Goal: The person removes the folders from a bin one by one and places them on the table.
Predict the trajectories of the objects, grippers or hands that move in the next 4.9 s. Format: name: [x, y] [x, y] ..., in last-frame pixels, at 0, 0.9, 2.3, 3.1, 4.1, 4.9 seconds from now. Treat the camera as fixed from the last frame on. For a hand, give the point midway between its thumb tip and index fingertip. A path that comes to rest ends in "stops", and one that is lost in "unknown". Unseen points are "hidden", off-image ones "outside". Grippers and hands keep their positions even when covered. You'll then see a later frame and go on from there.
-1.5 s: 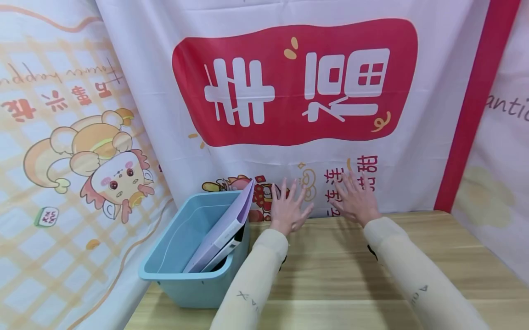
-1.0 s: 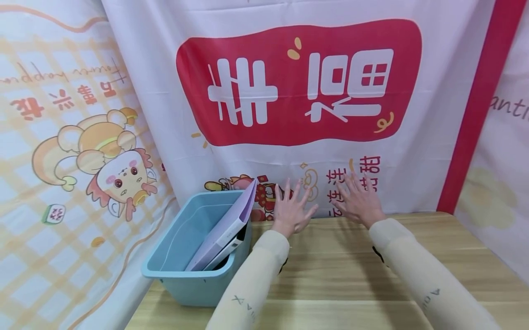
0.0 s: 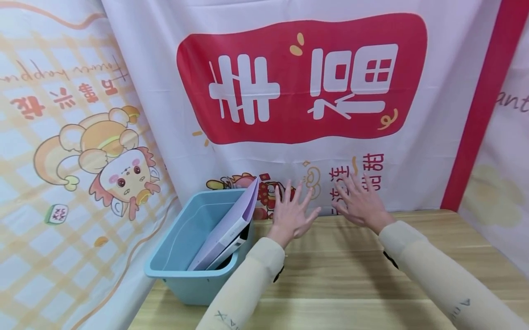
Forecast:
left hand: [313, 198] [316, 204] [314, 215] [314, 223] [308, 229] [303, 234]
right hand: [329, 194] [329, 197] [329, 202] [329, 204] [327, 210] [322, 213]

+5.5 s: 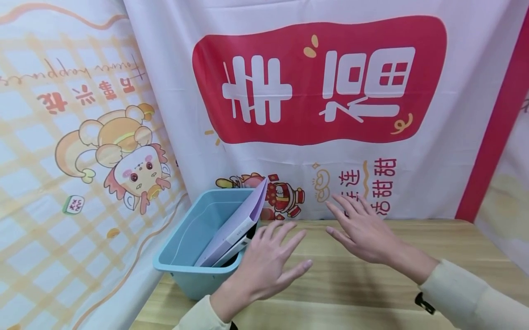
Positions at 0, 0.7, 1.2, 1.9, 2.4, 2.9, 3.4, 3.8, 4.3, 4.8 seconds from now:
left hand: [304, 246] [293, 252] [283, 254] [267, 257] [251, 257] [237, 259] [222, 260] [216, 262] [211, 267] [206, 273]
right hand: [321, 217] [313, 217] [304, 217] [294, 215] [288, 213] [278, 209] [274, 206] [267, 207] [259, 207] [254, 207]

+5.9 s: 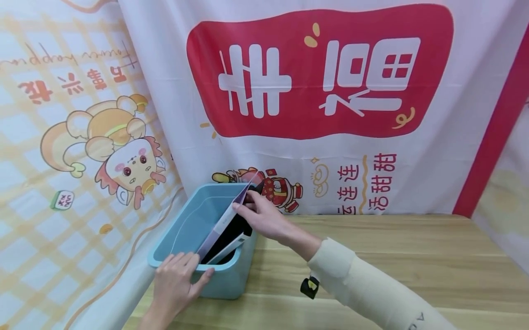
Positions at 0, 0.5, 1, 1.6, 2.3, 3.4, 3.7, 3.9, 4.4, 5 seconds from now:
purple folder: [224, 221] [222, 220] [219, 220] [217, 219] [215, 216] [223, 213] [225, 211] [226, 210] [228, 205] [234, 203]
right hand: [232, 201] [227, 206] [223, 200] [219, 196] [214, 198] [231, 186] [235, 185] [237, 182] [242, 178] [250, 175]

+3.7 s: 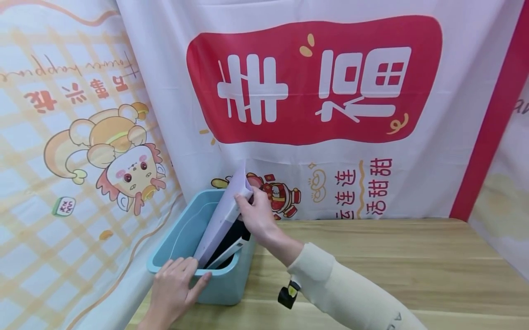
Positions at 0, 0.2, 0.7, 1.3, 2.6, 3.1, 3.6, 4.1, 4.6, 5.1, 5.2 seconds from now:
purple folder: [223, 215] [225, 214] [227, 209] [233, 207] [242, 206] [247, 208] [249, 204] [257, 200] [261, 197] [266, 196] [268, 195]
right hand: [233, 189] [235, 187] [240, 183] [248, 180] [266, 181] [276, 181] [282, 179] [291, 174] [297, 172] [304, 168] [305, 168]

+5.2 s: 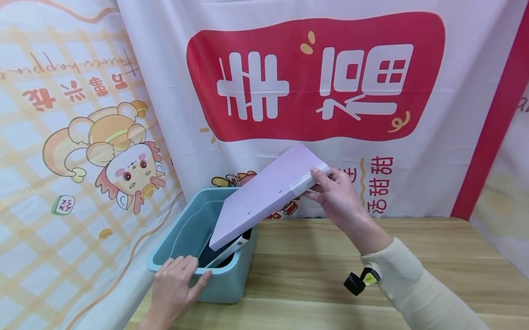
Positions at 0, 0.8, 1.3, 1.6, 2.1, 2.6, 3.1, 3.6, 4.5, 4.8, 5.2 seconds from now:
purple folder: [269, 193] [278, 188] [285, 186] [289, 187] [293, 187] [297, 190] [305, 194] [312, 200] [325, 208] [331, 210] [334, 227]
right hand: [307, 166] [323, 159] [333, 157] [340, 154] [348, 155] [356, 154] [363, 157] [370, 164] [384, 171] [388, 173] [383, 179]

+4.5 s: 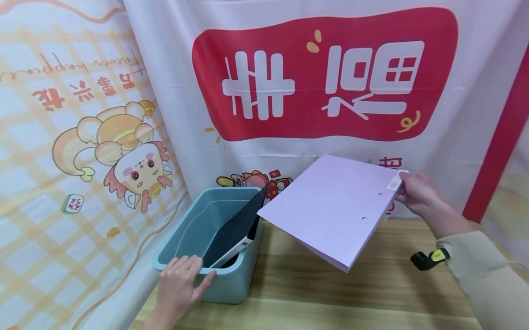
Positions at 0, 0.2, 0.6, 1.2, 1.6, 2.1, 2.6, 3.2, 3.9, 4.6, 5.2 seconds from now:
purple folder: [332, 208] [338, 210] [341, 228] [326, 247] [315, 252] [308, 257] [304, 259] [301, 262] [296, 266] [296, 269] [296, 270]
right hand: [393, 171] [396, 173] [392, 179] [363, 192] [351, 198] [341, 202] [333, 205] [329, 209] [324, 217] [322, 229] [325, 234]

